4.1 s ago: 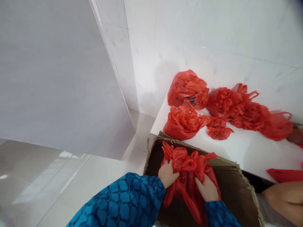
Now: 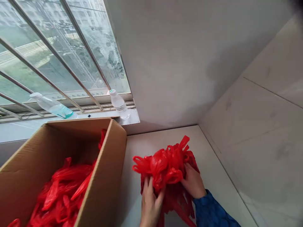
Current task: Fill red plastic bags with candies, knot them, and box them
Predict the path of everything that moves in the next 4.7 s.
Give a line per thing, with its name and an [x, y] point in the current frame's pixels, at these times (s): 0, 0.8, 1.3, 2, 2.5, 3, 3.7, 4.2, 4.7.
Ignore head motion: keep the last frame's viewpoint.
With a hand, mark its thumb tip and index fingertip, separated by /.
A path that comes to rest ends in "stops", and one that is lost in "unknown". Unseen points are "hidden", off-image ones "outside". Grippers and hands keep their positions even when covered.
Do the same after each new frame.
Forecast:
bunch of red plastic bags: [168, 173] [196, 141] stops
red plastic bag with candies: hidden hidden hidden hidden [175, 148] [182, 178] [170, 202] [166, 196] [166, 198]
left hand: [161, 185]/[159, 172] [175, 194]/[175, 180] unknown
right hand: [179, 173]/[178, 165] [205, 151]/[210, 143] [189, 177]/[189, 170] [164, 177]/[163, 174] [175, 154]/[178, 148] [187, 180]/[185, 168] [177, 203]/[176, 194] [187, 191]/[185, 185] [176, 199]/[175, 196]

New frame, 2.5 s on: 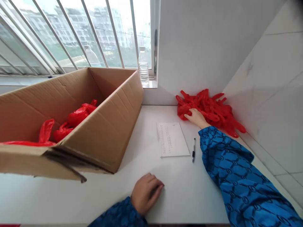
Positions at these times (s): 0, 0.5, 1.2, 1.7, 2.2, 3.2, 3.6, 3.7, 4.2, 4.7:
red plastic bag with candies: [185, 110] [190, 121] [176, 139] [172, 136] [171, 138] [174, 137] [173, 138] [173, 137] [172, 141] [174, 140]
left hand: [161, 187]/[163, 190] [158, 186]/[158, 187] [167, 137]/[172, 130] [152, 131]/[153, 132] [166, 142]/[169, 138] [165, 140]/[167, 144] [172, 144]/[172, 143] [171, 143]/[173, 142] [157, 141]/[162, 145] [171, 140]/[168, 138]
right hand: [184, 115]/[187, 112] [195, 118]/[194, 112] [183, 138]/[182, 134] [195, 135]/[192, 131] [182, 139]/[181, 137] [173, 144]/[176, 147] [181, 141]/[178, 140] [181, 142]/[178, 143] [179, 144]/[184, 147] [178, 144]/[178, 141]

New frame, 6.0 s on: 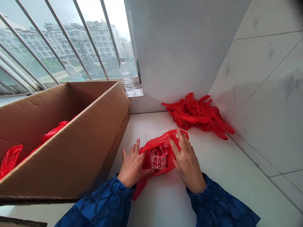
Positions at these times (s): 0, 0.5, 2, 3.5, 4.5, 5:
red plastic bag with candies: [158, 158] [157, 159] [154, 151] [159, 155] [153, 157] [155, 150]
left hand: [152, 168]/[147, 154] [147, 160]/[144, 155] [131, 123]/[135, 123] [150, 135]/[153, 137] [152, 136]/[157, 136] [138, 128]/[136, 129]
right hand: [178, 153]/[169, 137] [179, 150]/[169, 136] [172, 124]/[170, 116] [147, 139]/[145, 131] [157, 136]/[160, 137] [178, 151]/[192, 151]

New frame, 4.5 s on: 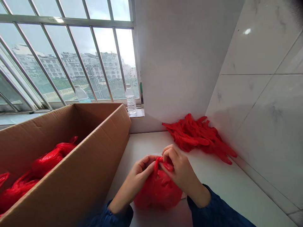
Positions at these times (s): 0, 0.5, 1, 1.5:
red plastic bag with candies: [159, 188] [160, 179] [159, 177] [161, 181]
left hand: [158, 162]/[162, 161] [142, 151]/[140, 152] [137, 148]/[135, 147] [163, 189]/[158, 160]
right hand: [163, 161]/[166, 163] [185, 180]/[201, 182] [184, 167]/[186, 164] [165, 197]/[160, 159]

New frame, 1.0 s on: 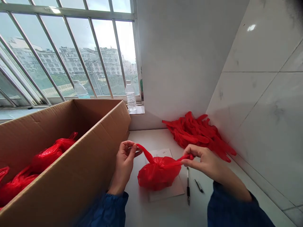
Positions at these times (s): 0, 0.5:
left hand: [137, 144]/[135, 144] [162, 186]/[158, 157]
right hand: [184, 164]/[186, 161] [164, 193]/[160, 156]

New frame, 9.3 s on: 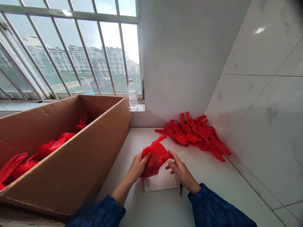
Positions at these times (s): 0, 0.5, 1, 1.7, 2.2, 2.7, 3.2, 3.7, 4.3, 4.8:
red plastic bag with candies: [155, 158] [155, 167] [156, 169] [158, 171] [154, 159] [156, 172] [150, 164] [157, 169] stops
left hand: [152, 152]/[153, 158] [154, 155]/[155, 160] [157, 157]/[158, 162] [157, 156]/[162, 159] [156, 158]/[155, 159] [159, 165]/[164, 160] [138, 149]/[141, 145] [154, 165]/[155, 167] [143, 165]/[144, 168] [130, 184]/[135, 193]
right hand: [169, 161]/[167, 152] [165, 165]/[165, 166] [166, 166]/[163, 163] [169, 162]/[164, 161] [172, 161]/[172, 155] [163, 169]/[164, 166] [173, 167]/[169, 162] [165, 167]/[164, 168] [169, 160]/[171, 155] [181, 147]/[185, 155]

